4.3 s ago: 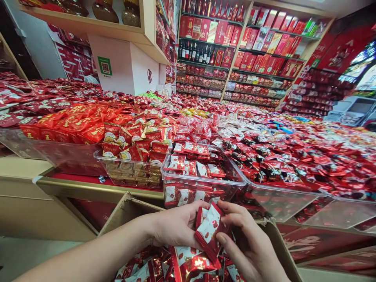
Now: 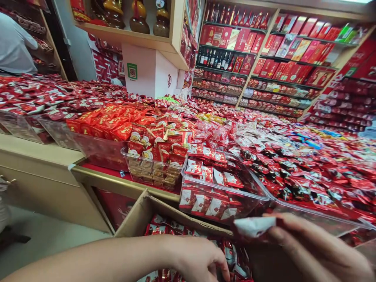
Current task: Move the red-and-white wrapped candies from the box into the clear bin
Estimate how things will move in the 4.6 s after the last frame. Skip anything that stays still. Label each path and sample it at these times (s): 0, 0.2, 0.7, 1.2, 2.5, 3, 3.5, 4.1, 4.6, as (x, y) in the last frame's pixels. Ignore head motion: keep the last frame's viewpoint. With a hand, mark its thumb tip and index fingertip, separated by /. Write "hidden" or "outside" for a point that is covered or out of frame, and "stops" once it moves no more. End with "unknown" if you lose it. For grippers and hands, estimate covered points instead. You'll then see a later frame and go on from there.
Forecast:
red-and-white wrapped candy: (254, 227) (228, 173) (210, 181) (218, 178) hidden hidden hidden hidden hidden
red-and-white wrapped candy: hidden hidden hidden hidden hidden hidden hidden (225, 227) (230, 240)
right hand: (273, 221)/(268, 214) (244, 181)/(236, 175) (215, 178)/(210, 182) (228, 183)/(223, 187) (199, 180)/(197, 185) (195, 181)/(200, 186) (211, 169)/(212, 179) (236, 223)/(240, 243) (237, 229)/(236, 238)

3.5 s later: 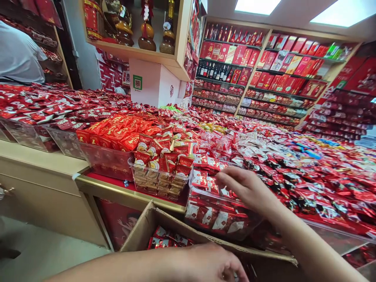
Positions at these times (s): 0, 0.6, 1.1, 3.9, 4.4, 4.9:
red-and-white wrapped candy: hidden (236, 243) (241, 257) (221, 160) (224, 160) (225, 163)
left hand: outside (253, 261)/(244, 223) outside/(246, 249) unknown
right hand: (221, 182)/(222, 192) (248, 239)/(253, 261) (249, 246)/(248, 255) (223, 160)/(222, 158) (227, 162)/(226, 160) unknown

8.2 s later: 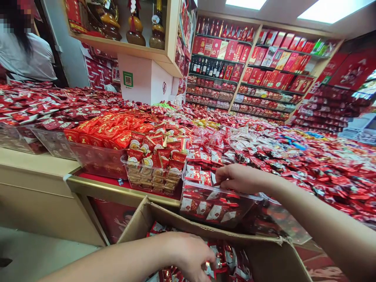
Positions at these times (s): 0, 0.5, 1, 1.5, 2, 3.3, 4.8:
left hand: outside/(216, 271) outside/(214, 273) outside/(214, 274) outside/(211, 273) outside/(201, 265) (206, 274)/(204, 260) (230, 258)/(229, 242)
right hand: (225, 186)/(219, 188) (217, 188)/(210, 190) (209, 197)/(209, 196) (206, 202)/(208, 201) (222, 182)/(226, 186) (216, 278)/(209, 268) unknown

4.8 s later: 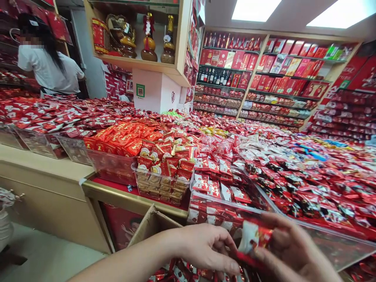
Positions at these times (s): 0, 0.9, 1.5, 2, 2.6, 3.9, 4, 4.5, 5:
red-and-white wrapped candy: hidden hidden (211, 270) (213, 276) (247, 278) (262, 281) (270, 226) (244, 194) hidden
left hand: (243, 280)/(241, 261) outside/(238, 278) outside/(188, 277) outside/(205, 271) outside outside outside outside outside

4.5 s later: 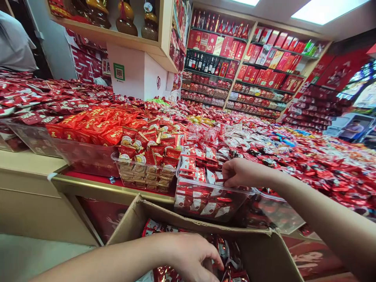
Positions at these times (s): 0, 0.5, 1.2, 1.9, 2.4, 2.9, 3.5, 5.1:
red-and-white wrapped candy: hidden hidden hidden (200, 251) (223, 248) (226, 244) (239, 179) hidden
left hand: outside/(226, 273) outside/(221, 271) (207, 279)/(207, 263) (194, 270)/(195, 248) (226, 262)/(214, 269) (232, 262)/(222, 262) outside/(218, 265) outside/(208, 264)
right hand: (228, 186)/(227, 183) (226, 195)/(227, 191) (221, 198)/(223, 195) (214, 262)/(209, 245) (225, 257)/(225, 253) (235, 236)/(236, 248) (253, 175)/(245, 175) (223, 204)/(230, 201)

